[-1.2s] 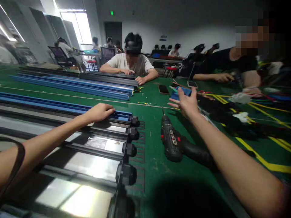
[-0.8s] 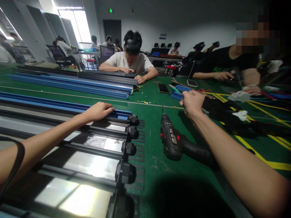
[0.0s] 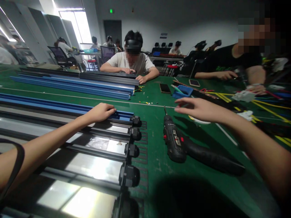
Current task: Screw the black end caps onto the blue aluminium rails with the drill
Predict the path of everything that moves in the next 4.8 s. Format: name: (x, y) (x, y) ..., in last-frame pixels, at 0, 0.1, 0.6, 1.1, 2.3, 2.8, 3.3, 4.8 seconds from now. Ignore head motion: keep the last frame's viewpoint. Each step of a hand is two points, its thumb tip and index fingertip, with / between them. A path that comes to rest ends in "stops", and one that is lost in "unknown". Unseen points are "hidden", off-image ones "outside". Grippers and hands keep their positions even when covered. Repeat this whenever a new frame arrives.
black cordless drill: (185, 145) (185, 145) (178, 142) (209, 120) (199, 126) (186, 132) (190, 134) (186, 133)
left hand: (117, 110)/(115, 113) (117, 110)/(115, 113) (116, 110)/(115, 113) (116, 110)/(115, 114) (117, 110)/(115, 113) (117, 109)/(116, 110) (137, 116)/(128, 124) (137, 117)/(129, 124)
right hand: (177, 111)/(175, 104) (186, 129)/(179, 117) (185, 151)/(173, 129) (194, 135)/(195, 113) (201, 117)/(186, 117) (189, 129)/(172, 125) (195, 132)/(174, 127) (189, 129)/(174, 127)

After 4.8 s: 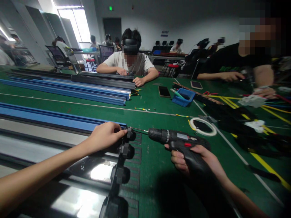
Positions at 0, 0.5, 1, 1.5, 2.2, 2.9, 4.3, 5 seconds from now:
right hand: (189, 148)/(171, 143) (190, 148)/(172, 143) (188, 148)/(171, 143) (186, 146)/(172, 144) (185, 147)/(171, 145) (184, 146)/(168, 143) stops

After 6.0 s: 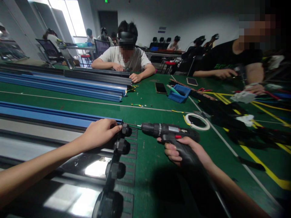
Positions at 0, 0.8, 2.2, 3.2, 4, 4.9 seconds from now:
black cordless drill: (176, 142) (177, 142) (216, 145) (196, 147) (194, 151) (193, 149)
left hand: (122, 126)/(116, 132) (122, 126)/(115, 132) (120, 124)/(113, 130) (162, 175)/(165, 171) (157, 155)/(151, 148) (153, 157)/(151, 153)
right hand: (176, 140)/(161, 139) (179, 140)/(160, 138) (219, 139)/(204, 129) (198, 137)/(179, 127) (192, 138)/(172, 130) (191, 138)/(171, 131)

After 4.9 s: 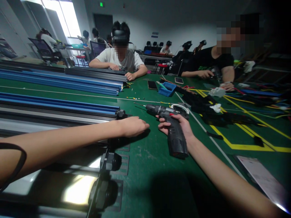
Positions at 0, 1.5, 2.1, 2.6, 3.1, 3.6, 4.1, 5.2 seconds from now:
black cordless drill: (173, 125) (163, 123) (163, 124) (164, 124) (170, 126) (171, 127) (169, 126) (168, 127)
small metal screw: hidden (120, 103) (121, 103) (121, 103) (126, 105) (124, 110) (123, 112) hidden
left hand: (144, 132)/(143, 131) (121, 100)/(119, 100) (123, 102)/(120, 104) (122, 102)/(120, 103) (121, 101)/(117, 103) (121, 110)/(113, 108) stops
right hand: (171, 116)/(159, 114) (164, 122)/(150, 120) (164, 122)/(151, 120) (164, 122)/(151, 119) (173, 124)/(157, 121) (175, 125)/(157, 124) (173, 126)/(160, 124) (172, 128)/(157, 125)

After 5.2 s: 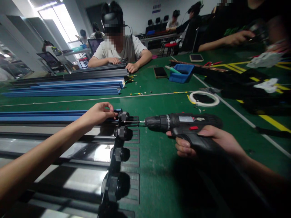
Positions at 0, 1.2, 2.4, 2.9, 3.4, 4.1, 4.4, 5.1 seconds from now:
right hand: (198, 133)/(173, 130) (196, 134)/(175, 131) (194, 133)/(168, 131) (191, 134)/(168, 133) (192, 134)/(170, 133) (193, 133)/(169, 131) (191, 133)/(170, 131) (190, 133)/(167, 131)

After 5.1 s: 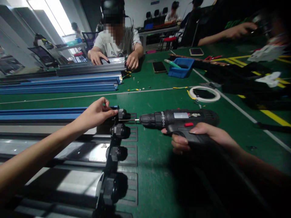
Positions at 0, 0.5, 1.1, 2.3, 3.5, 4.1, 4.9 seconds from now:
left hand: (119, 113)/(109, 106) (116, 114)/(107, 121) (113, 115)/(106, 125) (115, 115)/(109, 124) (117, 114)/(114, 120) stops

